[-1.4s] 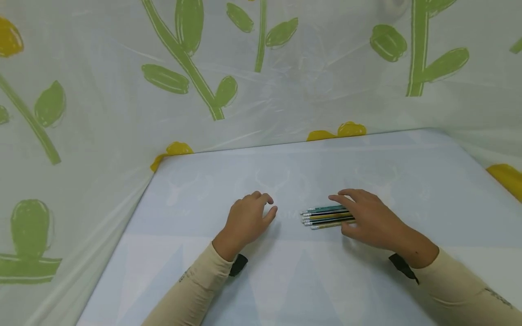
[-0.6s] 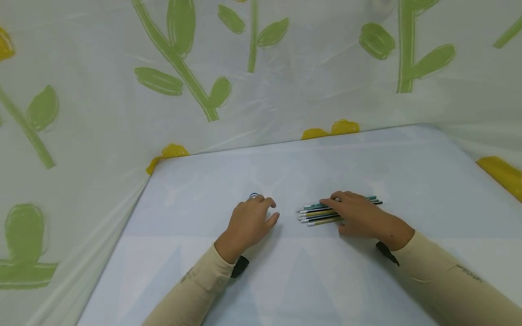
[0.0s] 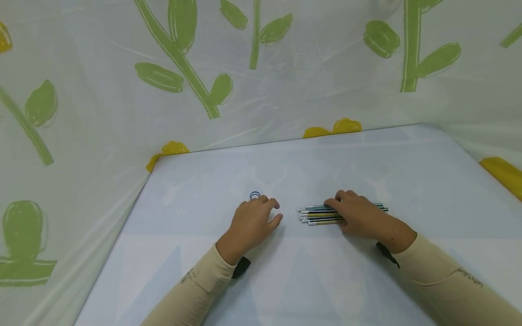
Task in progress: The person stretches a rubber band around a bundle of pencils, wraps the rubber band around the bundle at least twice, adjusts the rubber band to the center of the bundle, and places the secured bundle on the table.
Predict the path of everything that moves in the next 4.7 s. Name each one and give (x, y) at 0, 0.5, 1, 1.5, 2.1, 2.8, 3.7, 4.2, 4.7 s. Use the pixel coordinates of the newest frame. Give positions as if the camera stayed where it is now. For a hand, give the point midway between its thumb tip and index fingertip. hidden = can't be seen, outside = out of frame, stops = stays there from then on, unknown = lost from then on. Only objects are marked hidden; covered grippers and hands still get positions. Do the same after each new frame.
bundle of pencils: (342, 214) (347, 217) (349, 220) (352, 221) (356, 219) (355, 210) (353, 213) (349, 219) (345, 215)
left hand: (279, 214) (285, 217) (288, 223) (289, 224) (289, 223) (289, 220) (289, 191) (290, 183) (287, 181)
right hand: (333, 215) (338, 219) (338, 224) (339, 225) (340, 223) (337, 214) (334, 221) (329, 227) (325, 222)

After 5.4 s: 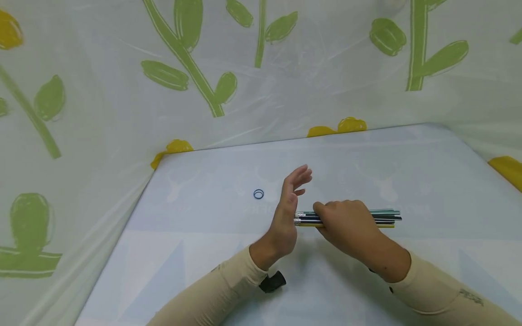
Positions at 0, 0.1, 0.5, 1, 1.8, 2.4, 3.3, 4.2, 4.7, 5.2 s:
bundle of pencils: (347, 218) (347, 218) (350, 222) (354, 224) (353, 221) (355, 222) (358, 219) (350, 209) (341, 205) (337, 201)
left hand: (300, 180) (301, 180) (306, 185) (302, 185) (301, 184) (306, 185) (316, 202) (310, 199) (301, 192) (298, 189)
right hand: (321, 223) (319, 224) (317, 225) (320, 226) (321, 222) (322, 224) (329, 221) (321, 212) (323, 201) (328, 196)

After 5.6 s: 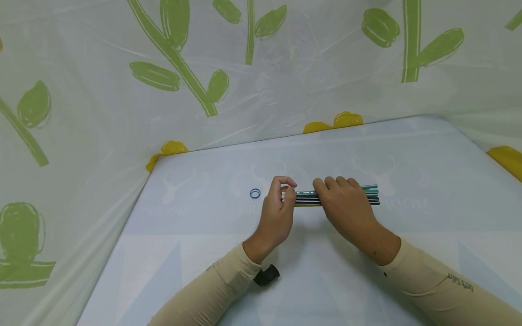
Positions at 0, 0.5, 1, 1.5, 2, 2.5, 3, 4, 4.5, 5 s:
blue rubber band: (254, 193) (254, 193) (254, 193) (254, 193) (256, 192) (257, 201) (259, 202) (272, 195) (283, 194) (291, 198)
left hand: (293, 187) (279, 175) (258, 182) (255, 192) (256, 195) (253, 200) (252, 200) (271, 190) (275, 188) (283, 190)

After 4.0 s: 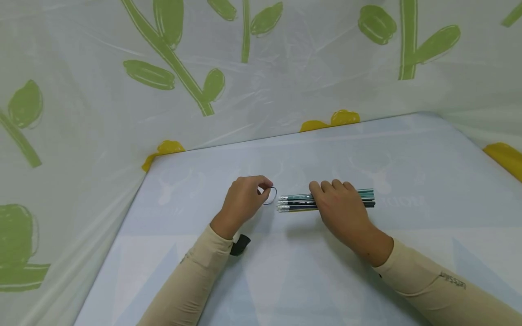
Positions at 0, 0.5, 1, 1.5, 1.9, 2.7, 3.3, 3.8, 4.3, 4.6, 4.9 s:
bundle of pencils: (325, 201) (328, 201) (331, 199) (337, 195) (339, 191) (345, 183) (343, 184) (341, 185) stops
blue rubber band: (268, 195) (279, 194) (286, 197) (296, 192) (299, 189) (304, 182) (307, 181) (307, 179) (307, 182) stops
left hand: (268, 189) (272, 187) (280, 190) (289, 195) (292, 196) (298, 197) (297, 194) (300, 195) stops
right hand: (319, 199) (321, 201) (324, 199) (329, 196) (330, 191) (335, 182) (333, 181) (332, 181) stops

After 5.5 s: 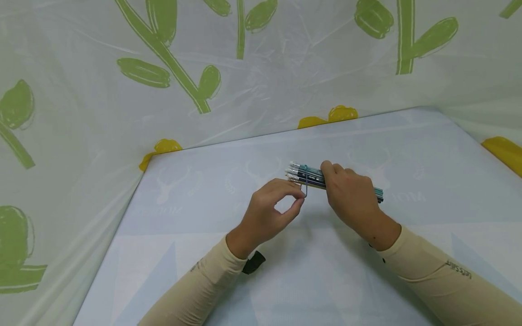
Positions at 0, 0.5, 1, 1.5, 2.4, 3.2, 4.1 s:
bundle of pencils: (335, 184) (334, 185) (336, 182) (334, 184) (332, 183) (328, 187) (327, 193)
blue rubber band: (306, 181) (305, 182) (298, 177) (297, 183) (295, 185) (289, 192) (287, 199)
left hand: (302, 199) (301, 201) (291, 189) (290, 188) (292, 189) (281, 185) (282, 195)
right hand: (325, 181) (325, 182) (326, 179) (321, 175) (323, 182) (318, 187) (315, 192)

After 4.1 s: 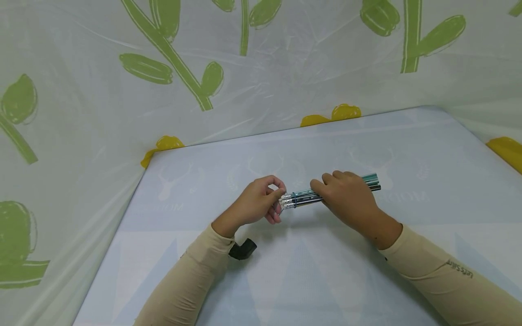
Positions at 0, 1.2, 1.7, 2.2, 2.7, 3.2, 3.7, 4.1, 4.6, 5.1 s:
bundle of pencils: (330, 192) (334, 196) (337, 195) (341, 187) (341, 186) (340, 185) (338, 185) (337, 187) stops
blue rubber band: (290, 198) (293, 198) (295, 196) (299, 186) (299, 185) (300, 183) (298, 186) (298, 189) (301, 192) (300, 194)
left hand: (285, 194) (286, 193) (289, 191) (294, 183) (291, 183) (297, 185) (300, 186) (303, 189) (307, 193) (309, 195)
right hand: (319, 192) (323, 197) (327, 197) (331, 189) (331, 187) (329, 187) (327, 186) (325, 188) stops

